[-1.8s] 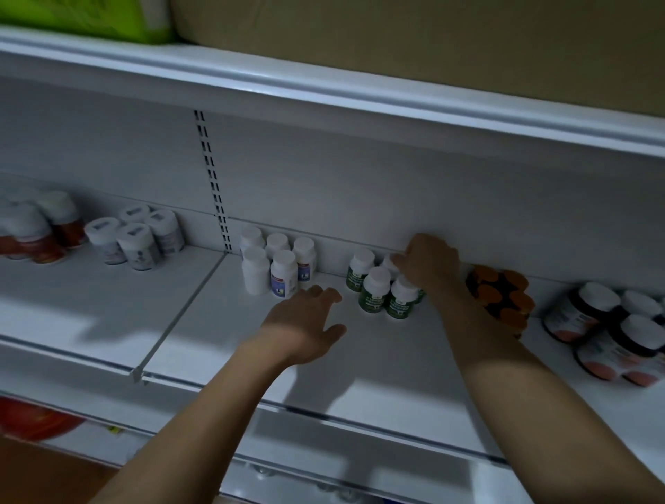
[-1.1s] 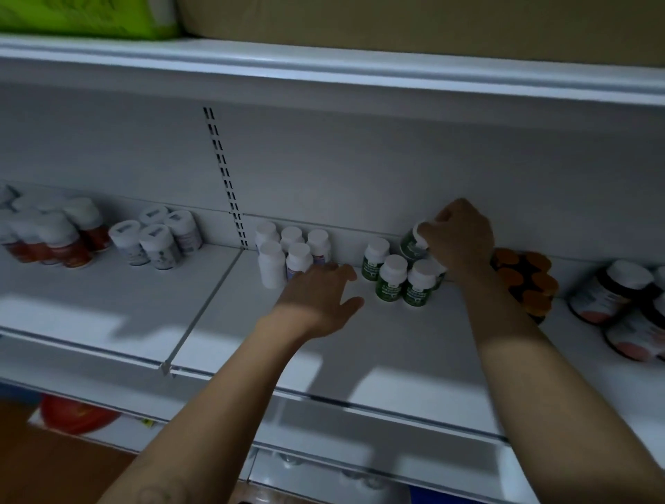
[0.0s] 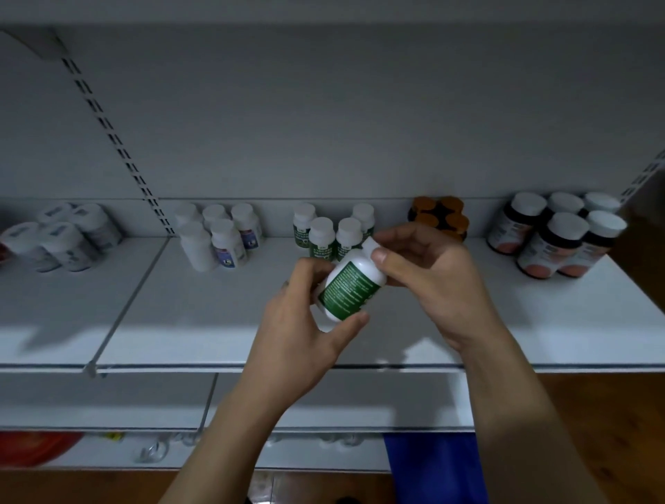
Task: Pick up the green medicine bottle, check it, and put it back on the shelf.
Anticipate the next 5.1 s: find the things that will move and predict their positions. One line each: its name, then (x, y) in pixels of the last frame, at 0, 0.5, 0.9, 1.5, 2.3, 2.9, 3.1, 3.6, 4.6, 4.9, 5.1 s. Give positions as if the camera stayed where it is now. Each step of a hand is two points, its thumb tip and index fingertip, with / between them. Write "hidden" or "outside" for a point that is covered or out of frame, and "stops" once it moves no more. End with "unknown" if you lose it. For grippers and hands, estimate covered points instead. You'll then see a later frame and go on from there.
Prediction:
white medicine bottle with green label: (352, 283) (343, 283) (350, 280) (334, 270) (333, 278) (334, 294) (335, 292) (347, 289) (338, 189) (332, 203) (328, 211)
left hand: (370, 318)/(341, 278) (368, 323)/(331, 258) (367, 315)/(344, 249) (345, 305)/(325, 240) (351, 317)/(320, 252) (361, 337)/(333, 269) (355, 332)/(328, 266) (371, 335)/(345, 269) (306, 263)/(292, 230) (286, 251)/(278, 221) (281, 251)/(274, 223)
right hand: (373, 251)/(376, 238) (363, 247)/(359, 233) (369, 243)/(358, 227) (357, 256)/(343, 215) (343, 246)/(334, 226) (338, 272)/(333, 233) (335, 268)/(335, 245) (338, 271)/(346, 233) (332, 174)/(348, 164) (330, 191)/(337, 184) (326, 209)/(333, 204)

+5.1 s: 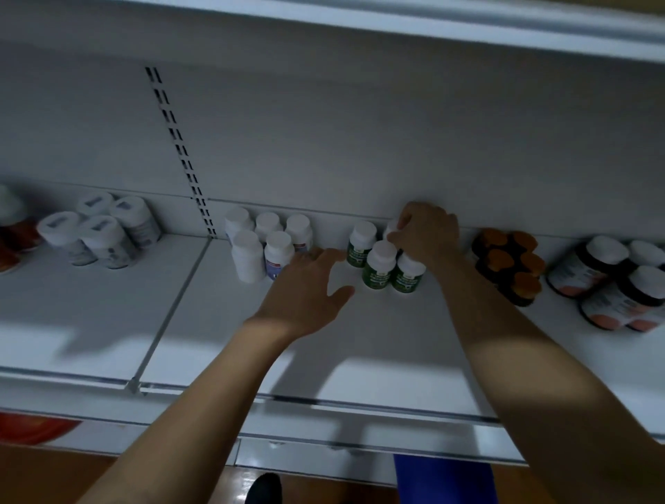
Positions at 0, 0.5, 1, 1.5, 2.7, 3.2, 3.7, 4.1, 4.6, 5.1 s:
white medicine bottle with green label: (361, 244) (361, 244) (346, 249) (402, 308) (469, 355) (464, 348) (448, 337) (459, 344) (459, 352) (451, 359)
left hand: (354, 282)/(344, 248) (334, 280)/(329, 249) (324, 285)/(320, 246) (401, 344)/(397, 289) (489, 398)/(462, 324) (463, 374)/(452, 337) (464, 384)/(435, 337) (467, 387)/(457, 350) (488, 404)/(457, 343) (483, 410)/(456, 349)
right hand: (391, 233)/(401, 229) (364, 222)/(379, 220) (344, 244)/(360, 225) (421, 309)/(440, 277) (509, 328)/(503, 318) (515, 342)/(496, 300) (503, 328)/(486, 302) (499, 338)/(483, 299) (512, 335)/(484, 303) (474, 359)/(474, 294)

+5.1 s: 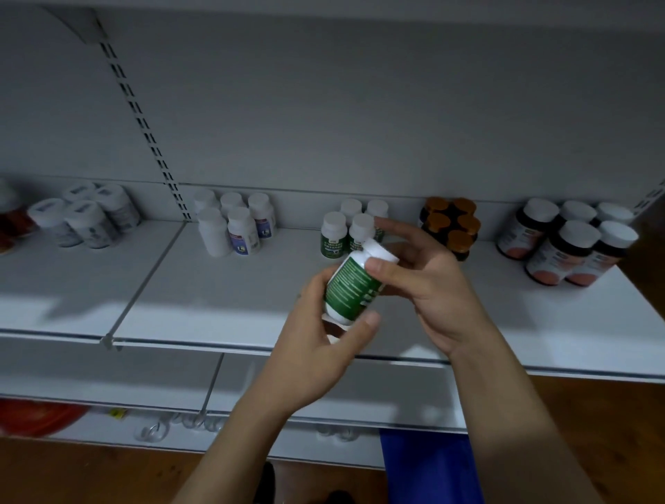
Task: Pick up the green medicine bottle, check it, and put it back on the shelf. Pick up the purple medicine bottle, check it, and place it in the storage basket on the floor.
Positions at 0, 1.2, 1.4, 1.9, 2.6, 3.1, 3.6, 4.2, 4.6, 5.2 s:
white medicine bottle with green label: (357, 283) (292, 211) (303, 217) (315, 220) (323, 214) stops
purple medicine bottle with orange cap: (457, 244) (457, 244) (457, 244) (457, 244) (447, 259) (446, 261) (481, 310) (526, 325) (516, 314) (517, 315)
left hand: (373, 313)/(359, 272) (260, 276)/(257, 249) (252, 267)/(252, 247) (262, 268)/(269, 240) (363, 262)/(364, 233) (418, 291)/(408, 259) (513, 338)/(489, 281) (586, 371)/(567, 305) (564, 350)/(546, 305) (577, 369)/(547, 305)
right hand: (360, 269)/(370, 223) (284, 200)/(295, 190) (300, 208)/(308, 200) (311, 213)/(323, 200) (437, 249)/(444, 243) (450, 242)/(472, 240) (524, 294)/(530, 274) (595, 304)/(582, 281) (604, 279)/(565, 276) (603, 284)/(573, 267)

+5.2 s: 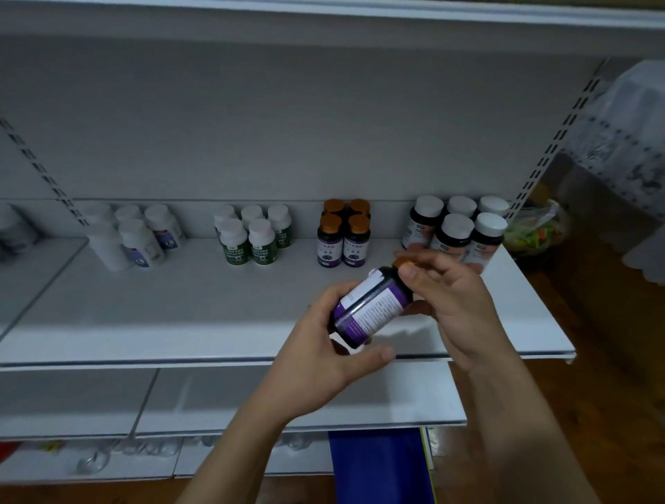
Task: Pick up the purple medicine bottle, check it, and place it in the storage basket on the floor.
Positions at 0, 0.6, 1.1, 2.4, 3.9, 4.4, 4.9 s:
purple medicine bottle with orange cap: (372, 306) (378, 306) (350, 301) outside hidden outside outside
left hand: (393, 351)/(374, 293) (335, 281)/(364, 310) (357, 315)/(357, 294) outside unknown
right hand: (404, 270)/(395, 257) (411, 285)/(396, 256) (401, 256)/(376, 264) outside unknown

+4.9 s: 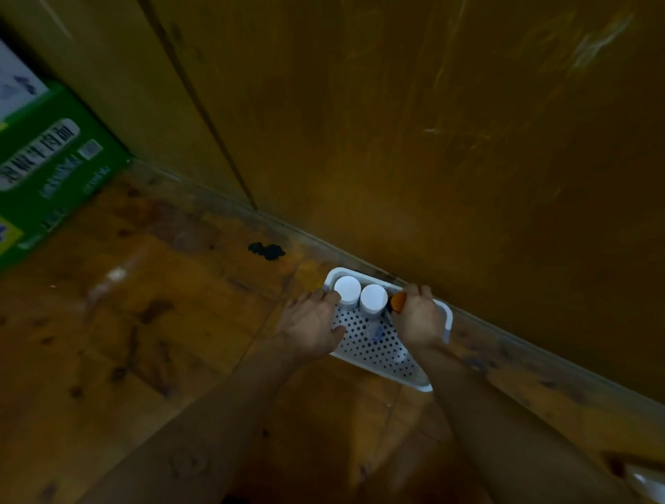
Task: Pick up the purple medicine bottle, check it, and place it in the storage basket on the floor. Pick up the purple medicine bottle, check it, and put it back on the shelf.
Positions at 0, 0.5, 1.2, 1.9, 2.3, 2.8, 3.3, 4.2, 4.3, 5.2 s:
left hand: (347, 323)/(338, 291) (339, 326)/(327, 283) unknown
right hand: (397, 310)/(407, 293) (403, 321)/(429, 286) unknown

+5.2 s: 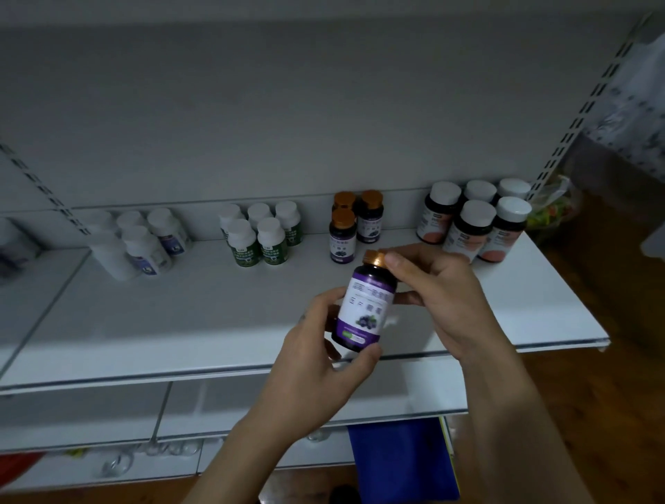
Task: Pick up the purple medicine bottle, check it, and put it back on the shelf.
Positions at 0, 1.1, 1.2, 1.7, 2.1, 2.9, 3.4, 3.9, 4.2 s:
purple medicine bottle with orange cap: (366, 301) (370, 307) (368, 306) (367, 286) (358, 296) (354, 303) (357, 297) (377, 259) (378, 234)
left hand: (380, 352)/(362, 294) (405, 360)/(373, 296) (407, 356)/(375, 293) (363, 299)/(366, 266) (384, 329)/(353, 283) (379, 337)/(362, 295) (380, 324)/(351, 286) (361, 300)/(334, 262) (343, 287)/(323, 256)
right hand: (385, 259)/(378, 258) (364, 266)/(367, 246) (362, 261)/(366, 250) (389, 250)/(377, 235) (362, 253)/(374, 244) (365, 306)/(361, 250) (375, 276)/(371, 256) (373, 243)/(380, 234) (373, 219)/(381, 209)

